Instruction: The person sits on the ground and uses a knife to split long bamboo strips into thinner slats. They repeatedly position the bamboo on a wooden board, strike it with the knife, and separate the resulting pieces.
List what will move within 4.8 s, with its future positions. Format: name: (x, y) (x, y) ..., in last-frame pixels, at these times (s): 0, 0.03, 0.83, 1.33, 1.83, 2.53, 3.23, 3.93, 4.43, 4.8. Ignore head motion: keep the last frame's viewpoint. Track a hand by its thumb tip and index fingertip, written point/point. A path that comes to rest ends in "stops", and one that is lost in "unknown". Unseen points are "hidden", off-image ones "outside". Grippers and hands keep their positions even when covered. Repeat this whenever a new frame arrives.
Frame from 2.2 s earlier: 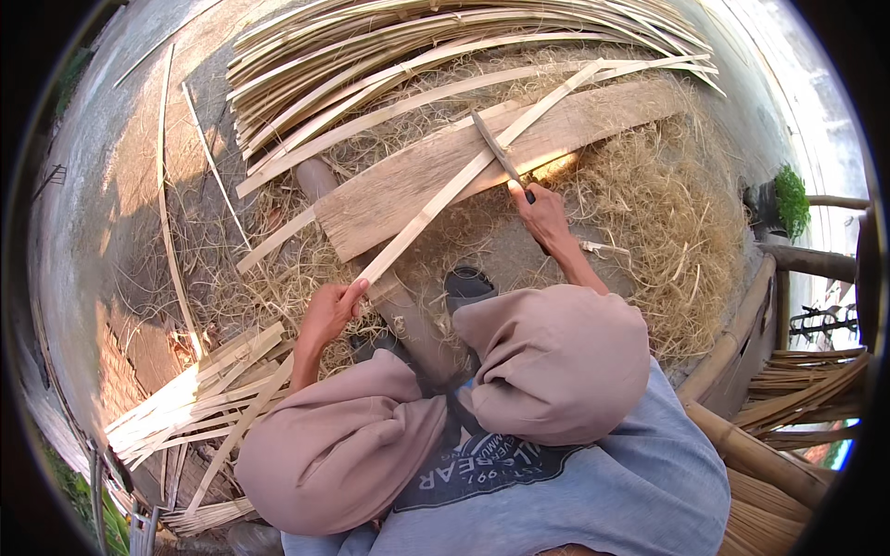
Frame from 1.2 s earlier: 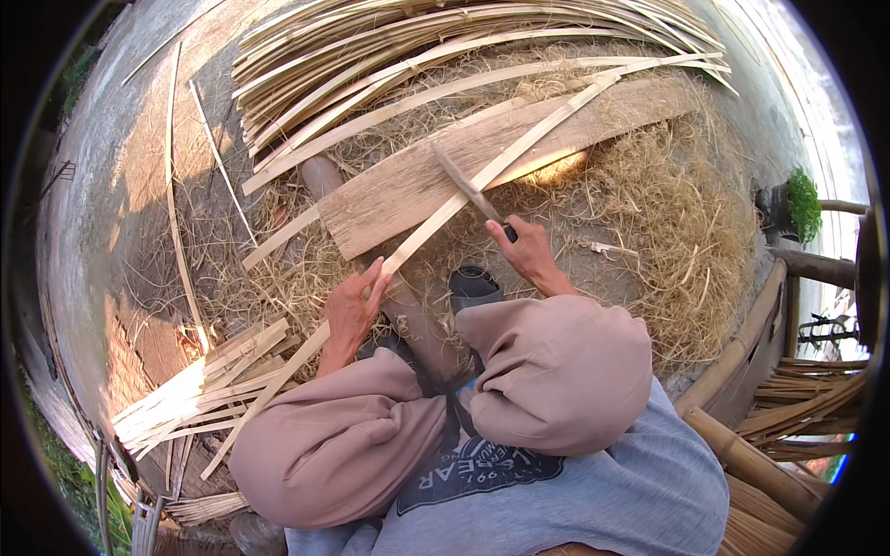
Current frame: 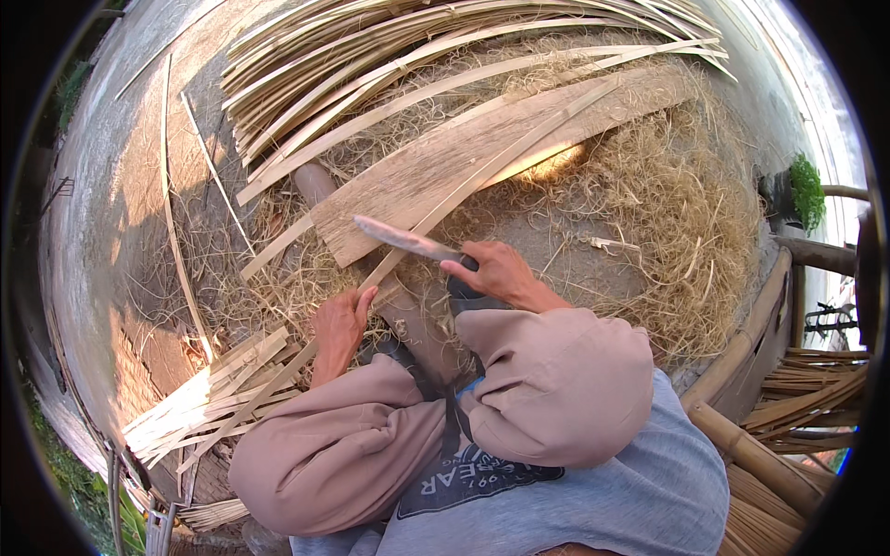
knife with black handle: (417, 245) (404, 266) (592, 143) (479, 203) (523, 151) (579, 132) (522, 177) (564, 145) (452, 233) (533, 143)
long thin bamboo strip: (399, 254) (403, 248) (388, 267) (404, 255) (390, 262) (377, 276) (382, 269) (374, 276) (382, 266) (381, 268)
left hand: (372, 292)/(355, 309) (372, 291)/(355, 307) (322, 345)/(312, 363) (387, 274)/(375, 306) (361, 296)/(349, 328) (349, 308)/(336, 339) (388, 272)/(371, 295) (390, 270)/(372, 282) (392, 268)/(384, 250) (391, 253)/(392, 268)
right hand: (455, 260)/(479, 259) (436, 286)/(461, 277) (589, 153)/(595, 183) (505, 220)/(528, 234) (536, 180)/(555, 199) (578, 149)/(591, 176) (544, 202)/(565, 215) (572, 171)/(588, 195) (478, 258)/(500, 257) (546, 173)/(564, 192)

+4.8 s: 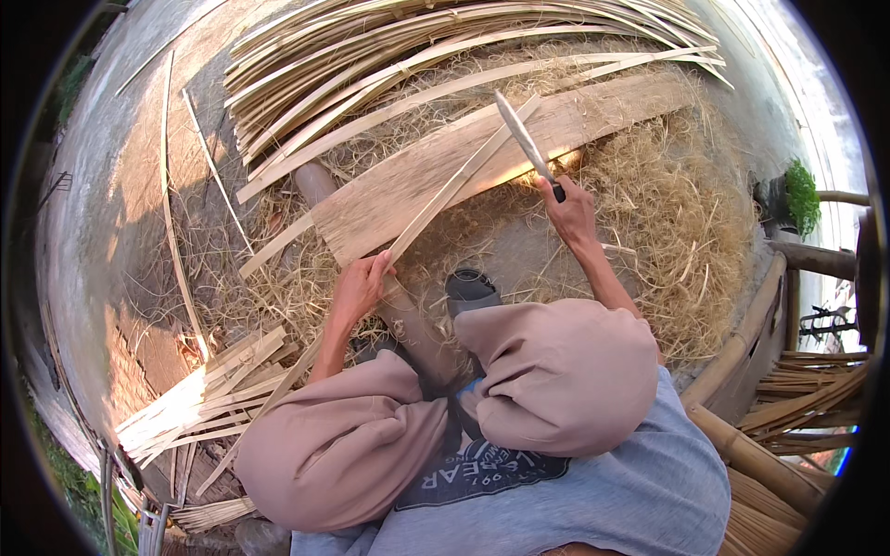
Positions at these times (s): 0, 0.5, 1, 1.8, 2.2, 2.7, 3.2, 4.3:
knife with black handle: (530, 147) (497, 163) (572, 132) (503, 174) (581, 143) (529, 144) (543, 148) (492, 174)
long thin bamboo strip: (378, 270) (376, 275) (386, 258) (404, 246) (403, 245) (406, 237) (402, 242) (399, 245)
left hand: (389, 255)/(389, 270) (350, 307)/(345, 327) (380, 275)/(370, 287) (395, 268)/(385, 252) (394, 261)/(386, 253) (381, 265)/(375, 261) (374, 272)/(367, 265) (386, 269)/(373, 281)
right hand: (543, 177)/(560, 196) (506, 192)/(524, 215) (555, 153)/(570, 175) (526, 194)/(541, 213) (574, 166)/(582, 190) (531, 187)/(550, 204) (570, 165)/(585, 188) (515, 199)/(534, 215)

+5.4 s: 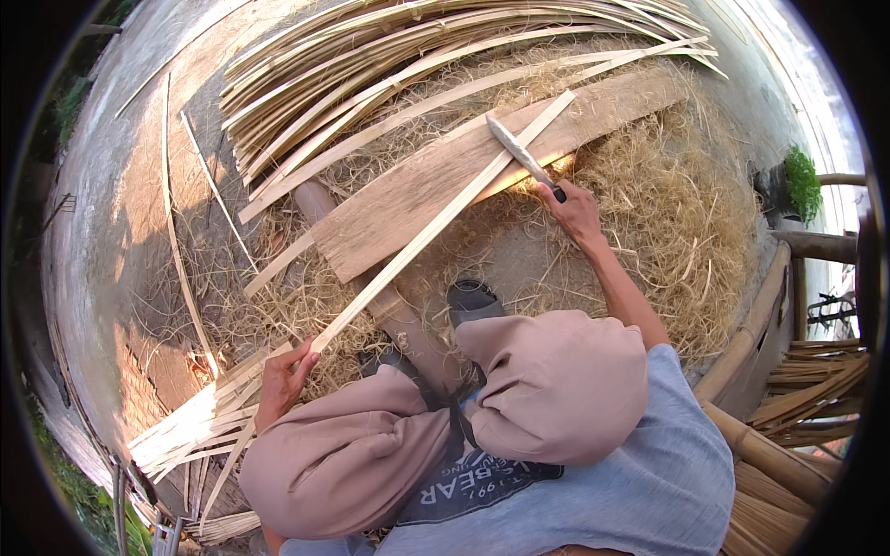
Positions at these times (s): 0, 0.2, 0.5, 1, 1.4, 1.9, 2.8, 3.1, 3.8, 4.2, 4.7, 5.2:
knife with black handle: (526, 158) (527, 157) (556, 144) (466, 237) (549, 169) (553, 187) (553, 187) (553, 187) (570, 159) (574, 160) (603, 214) (545, 158)
long thin bamboo strip: (375, 285) (368, 291) (337, 318) (365, 293) (343, 312) (233, 405) (239, 431) (218, 425) stops
long thin bamboo strip: (462, 126) (462, 126) (462, 126) (462, 126) (462, 126) (462, 126) (462, 126) (462, 126) (462, 126) (470, 108) (506, 94) (535, 148)
left hand: (317, 350)/(313, 336) (310, 364)/(306, 351) (263, 400)/(264, 392) (368, 305)/(360, 282) (358, 315)/(350, 296) (286, 364)/(280, 345) (300, 378)/(307, 372) (265, 398)/(271, 396) (291, 250)/(281, 242) (288, 231)/(272, 219) (351, 253)/(337, 239) (390, 305)/(379, 319)
right hand: (542, 187)/(561, 206) (538, 188)/(555, 207) (556, 173)/(573, 193) (499, 246)/(521, 252) (548, 191)/(563, 210) (443, 237)/(433, 218) (359, 340)/(366, 332) (383, 294)/(391, 296) (575, 200)/(593, 186) (574, 201)/(591, 191) (605, 218)/(588, 227) (550, 193)/(568, 196)

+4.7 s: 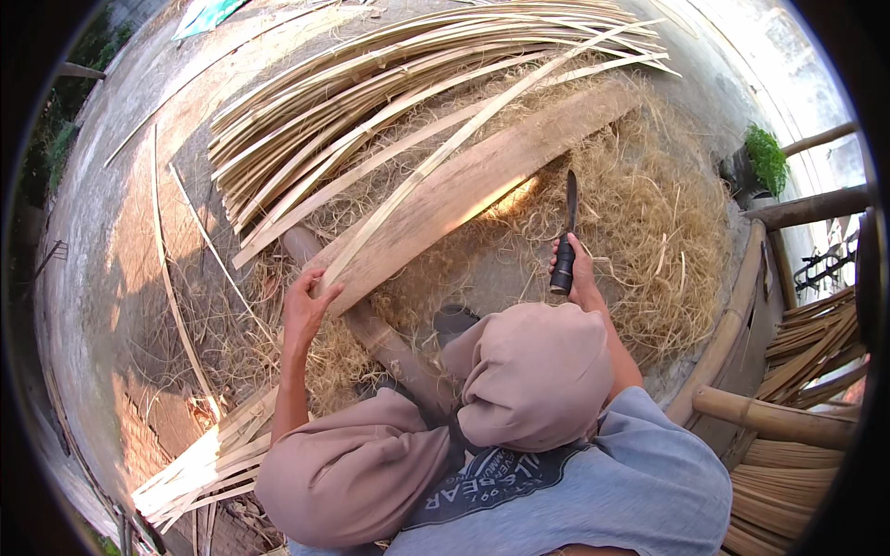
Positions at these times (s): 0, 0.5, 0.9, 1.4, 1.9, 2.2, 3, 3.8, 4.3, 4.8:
knife with black handle: (569, 227) (508, 184) (446, 250) (500, 183) (574, 155) (489, 196) (546, 172) (428, 265) (499, 180) (566, 158)
long thin bamboo strip: (466, 131) (499, 176) (486, 179) (473, 201) (458, 226) (458, 222) (468, 217) (476, 191) (465, 195) (460, 220)
left hand: (342, 289)/(328, 279) (382, 336)/(373, 351) (374, 322)/(369, 347) (330, 378)/(328, 397) (309, 418)/(308, 436) (340, 368)/(328, 361) (329, 380)/(319, 363) (341, 339)/(348, 348) (326, 357)/(336, 367) (320, 385)/(312, 385)
right hand: (575, 232)/(560, 243) (519, 217)/(537, 217) (486, 255)/(504, 265) (515, 209)/(532, 227) (564, 176)/(574, 197) (496, 222)/(509, 240) (548, 183)/(556, 210) (460, 278)/(485, 279) (505, 217)/(527, 226) (563, 169)/(568, 199)

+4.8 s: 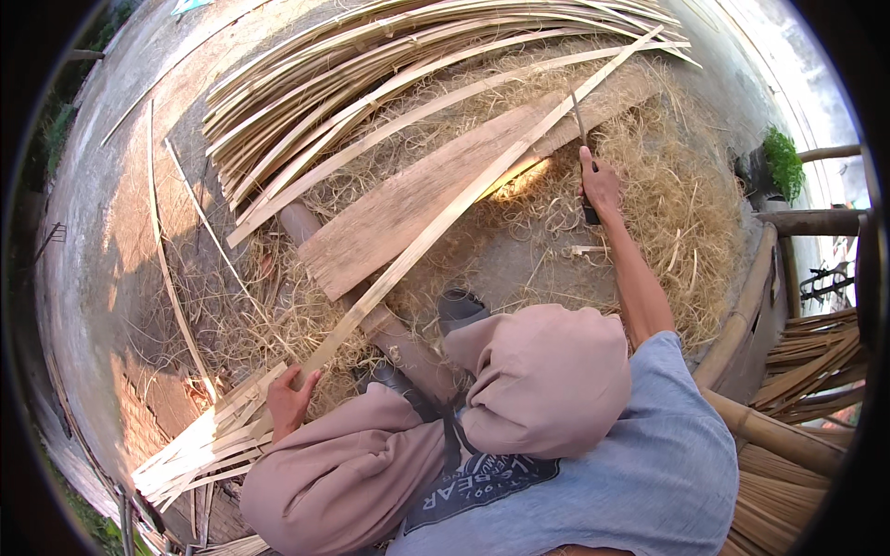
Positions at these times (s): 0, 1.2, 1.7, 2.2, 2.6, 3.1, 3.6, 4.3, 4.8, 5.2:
knife with black handle: (583, 140) (587, 131) (589, 117) (573, 131) (560, 151) (560, 150) (565, 143) (418, 261) (490, 192) (577, 156)
long thin bamboo strip: (466, 199) (463, 192) (466, 190) (465, 191) (481, 186) (503, 163) (506, 158) (510, 155) (510, 158) (517, 156)
left hand: (315, 370)/(308, 370) (313, 379)/(308, 388) (323, 371)/(314, 375) (338, 350)/(329, 356) (350, 326)/(344, 351) (391, 286)/(380, 315) (387, 287)/(380, 317) (390, 286)/(379, 305) (400, 283)/(385, 296) (401, 279)/(392, 303)
right hand: (577, 151)/(581, 182) (576, 141)/(588, 169) (586, 140)/(606, 165) (572, 148)/(584, 174) (553, 167)/(563, 192) (551, 172)/(562, 198) (555, 162)/(564, 193) (452, 273)/(475, 275) (507, 225)/(529, 241) (560, 175)/(570, 204)

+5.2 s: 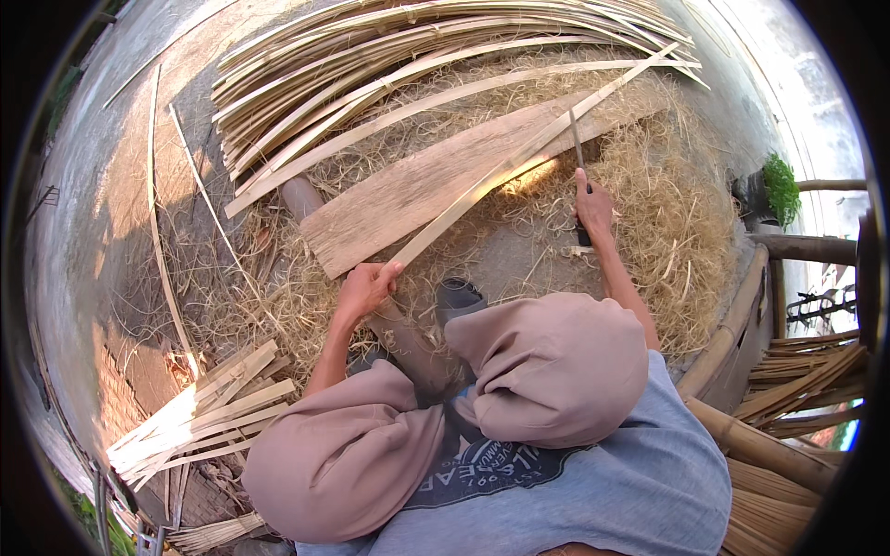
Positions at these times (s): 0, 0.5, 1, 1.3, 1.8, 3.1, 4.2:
knife with black handle: (580, 160) (590, 149) (601, 145) (464, 242) (453, 229) (456, 200) (430, 238)
long thin bamboo strip: (523, 154) (522, 157) (515, 150) (513, 147) (511, 146) (498, 145) (496, 148)
left hand: (399, 265)/(386, 290) (396, 266)/(384, 297) (390, 262)/(380, 280) (381, 195)/(363, 195) (500, 160)/(492, 146) (514, 149)/(508, 138) (518, 148)/(510, 137)
right hand: (562, 177)/(569, 206) (576, 170)/(579, 201) (591, 162)/(595, 192) (481, 269)/(492, 272) (467, 269)/(464, 276) (443, 281)/(445, 269) (425, 319)/(422, 307)

